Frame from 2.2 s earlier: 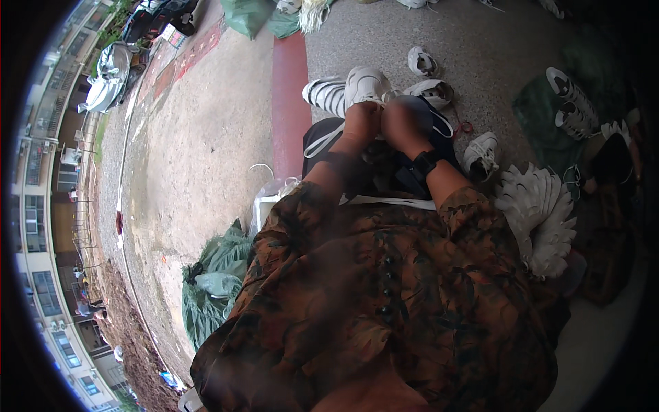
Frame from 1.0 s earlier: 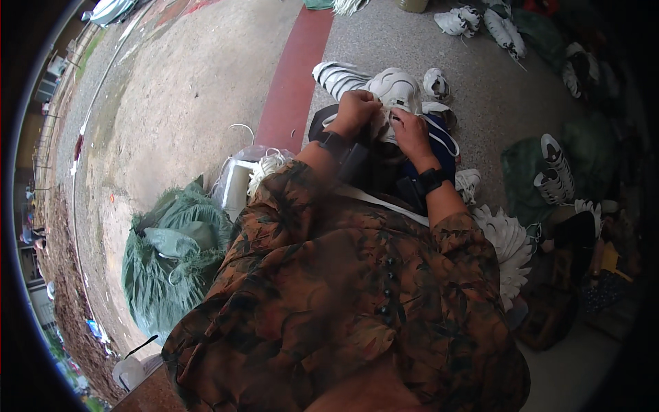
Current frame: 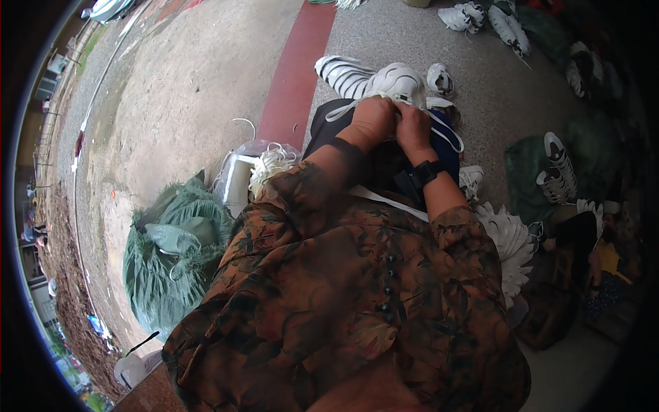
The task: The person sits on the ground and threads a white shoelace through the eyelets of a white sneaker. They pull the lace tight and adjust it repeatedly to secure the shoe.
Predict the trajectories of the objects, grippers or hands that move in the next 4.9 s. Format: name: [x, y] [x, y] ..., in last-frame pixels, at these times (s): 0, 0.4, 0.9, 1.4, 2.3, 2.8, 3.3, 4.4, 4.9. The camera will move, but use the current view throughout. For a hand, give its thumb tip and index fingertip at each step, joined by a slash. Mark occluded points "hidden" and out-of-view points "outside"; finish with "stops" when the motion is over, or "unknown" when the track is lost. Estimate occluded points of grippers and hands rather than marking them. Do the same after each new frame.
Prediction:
white sneaker: [396, 91] [396, 94] [392, 101] [390, 103] [383, 106] [382, 101] [387, 98] [390, 90] [391, 104]
white shoelace: [394, 100] [393, 102] [401, 101] [405, 107] [408, 111] [410, 115] [407, 112] [411, 120] [397, 108]
left hand: [393, 115]/[387, 115] [383, 108]/[381, 105] [385, 119]/[386, 116] [384, 121]/[380, 119] [377, 115]/[375, 112] [386, 123]/[386, 121] [386, 119]/[387, 119] [403, 123]/[405, 116] [379, 70]/[380, 75]
right hand: [398, 112]/[394, 106] [404, 123]/[403, 126] [409, 129]/[407, 130] [412, 120]/[410, 121] [419, 118]/[416, 117] [413, 120]/[412, 122] [416, 119]/[414, 121] [421, 118]/[421, 119] [406, 118]/[407, 120]

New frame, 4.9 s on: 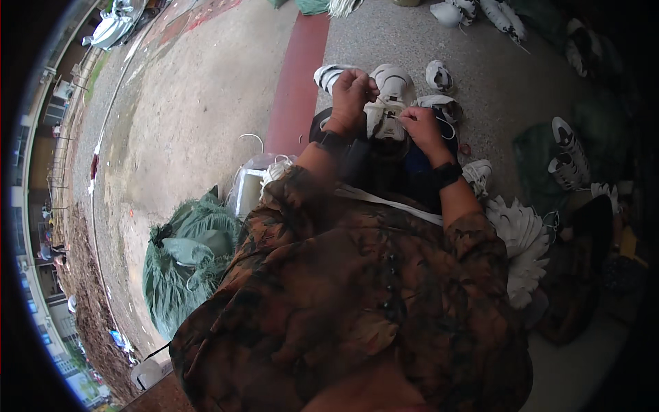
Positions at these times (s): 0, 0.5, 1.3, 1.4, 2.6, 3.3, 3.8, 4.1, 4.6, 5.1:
white sneaker: [389, 106] [391, 105] [390, 105] [390, 104] [390, 92] [390, 95] [391, 112] stops
left hand: [366, 74]/[367, 78] [356, 82]/[358, 85] [362, 89]/[359, 88] [371, 100]/[363, 87] [383, 122]/[381, 120] [382, 122]/[375, 120] [230, 148]/[229, 148] [327, 112]/[323, 106] [383, 110]/[378, 108] [384, 108]/[381, 106]
right hand: [401, 118]/[402, 120] [407, 116]/[406, 119] [398, 114]/[400, 117] [399, 115]/[400, 118] [396, 118]/[396, 115] [400, 111]/[401, 109] [522, 178]/[519, 175] [450, 120]/[451, 121] [407, 108]/[405, 110] [408, 100]/[409, 104]

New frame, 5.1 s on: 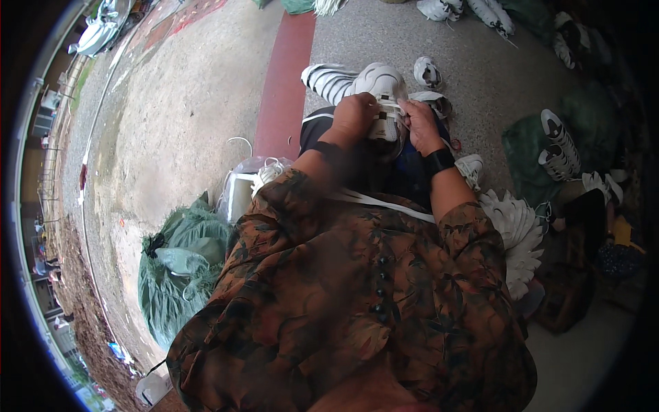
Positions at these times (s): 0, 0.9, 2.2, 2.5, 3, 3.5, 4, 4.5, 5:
white sneaker: [384, 107] [383, 108] [384, 106] [383, 108] [383, 106] [384, 99] [384, 100] [382, 93] [384, 92]
left hand: [375, 107]/[371, 106] [379, 104]/[369, 111] [378, 122]/[364, 117] [370, 120]/[358, 109] [362, 117]/[359, 100] [374, 114]/[375, 111] [381, 116]/[381, 111] stops
right hand: [400, 99]/[400, 103] [399, 109]/[406, 109] [398, 128]/[401, 112] [401, 124]/[403, 111] [406, 120]/[406, 111] [396, 115]/[399, 109] [404, 111]/[402, 112] stops

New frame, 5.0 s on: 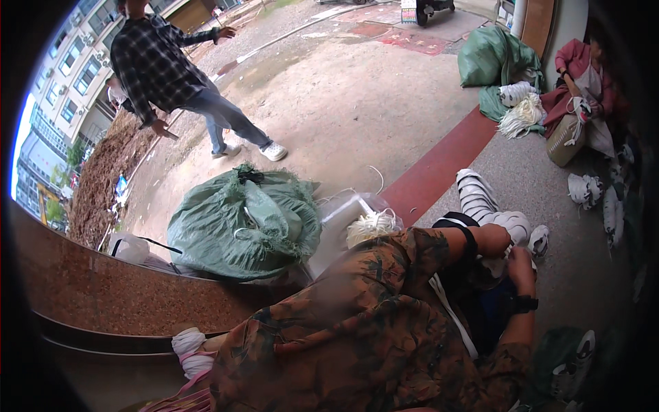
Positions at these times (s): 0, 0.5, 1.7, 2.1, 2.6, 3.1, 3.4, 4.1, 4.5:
white sneaker: [511, 235] [512, 228] [501, 249] stops
white shoelace: [510, 250] [512, 244] [500, 251] [495, 243] [498, 247] [507, 247] stops
left hand: [497, 256]/[496, 251] [513, 248]/[516, 243] [415, 199]/[413, 198] [371, 202]/[369, 204] [385, 210]/[380, 213] [486, 245]/[482, 246] [489, 242]/[485, 242] [492, 238]/[489, 240] [493, 238]/[490, 242]
right hand: [513, 255]/[513, 255] [514, 248]/[513, 247] [535, 325]/[534, 323] [543, 356]/[543, 355] [515, 344]/[513, 352] [509, 267]/[508, 272] [512, 261]/[511, 265] [505, 259]/[509, 261] [506, 266]/[509, 260]

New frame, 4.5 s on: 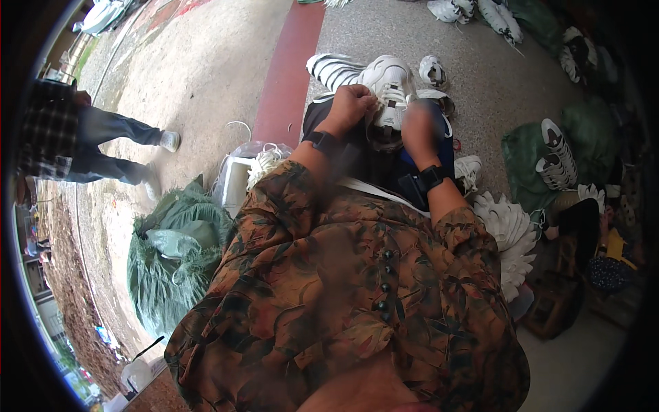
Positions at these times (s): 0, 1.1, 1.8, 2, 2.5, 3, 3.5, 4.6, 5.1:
white sneaker: [389, 99] [387, 85] [388, 89] [390, 88] [390, 88] [389, 85] [388, 85] [388, 84] [386, 104]
white shoelace: [391, 98] [389, 94] [411, 104] [411, 103] [405, 102] [411, 102] [402, 94] [409, 105] [389, 108]
left hand: [373, 98]/[373, 104] [373, 107]/[372, 106] [395, 116]/[392, 115] [398, 113]/[395, 113] [399, 111]/[396, 114] [402, 112]/[395, 110] [398, 113]/[391, 110] [392, 118]/[389, 112] [258, 143]/[254, 140]
right hand: [408, 114]/[407, 107] [385, 109]/[383, 107] [434, 118]/[433, 119] [433, 115]/[429, 118] [413, 124]/[410, 120] [438, 113]/[439, 115] [406, 121]/[408, 110] [412, 120]/[419, 122] [476, 164]/[475, 164]

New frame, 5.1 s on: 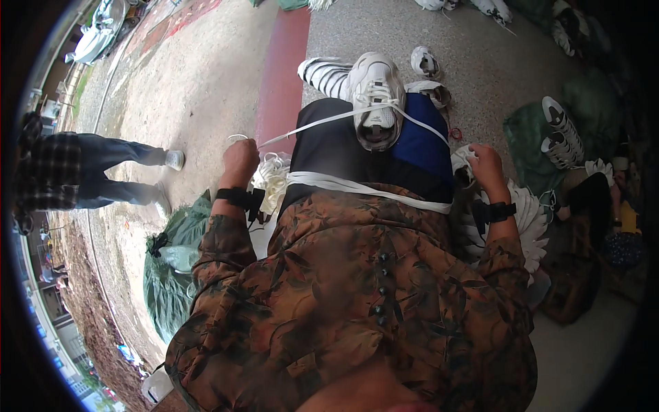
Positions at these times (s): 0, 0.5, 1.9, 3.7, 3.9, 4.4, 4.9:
left hand: [255, 153]/[252, 151] [352, 101]/[345, 97] [322, 120]/[319, 119] [357, 109]/[357, 114] [356, 109]/[356, 113] [360, 111]/[358, 114] [363, 105]/[360, 108]
right hand: [475, 153]/[474, 152] [401, 103]/[401, 101] [424, 124]/[428, 132] [403, 105]/[409, 110] [400, 104]/[406, 108] [399, 103]/[405, 104] [392, 115]/[395, 117]

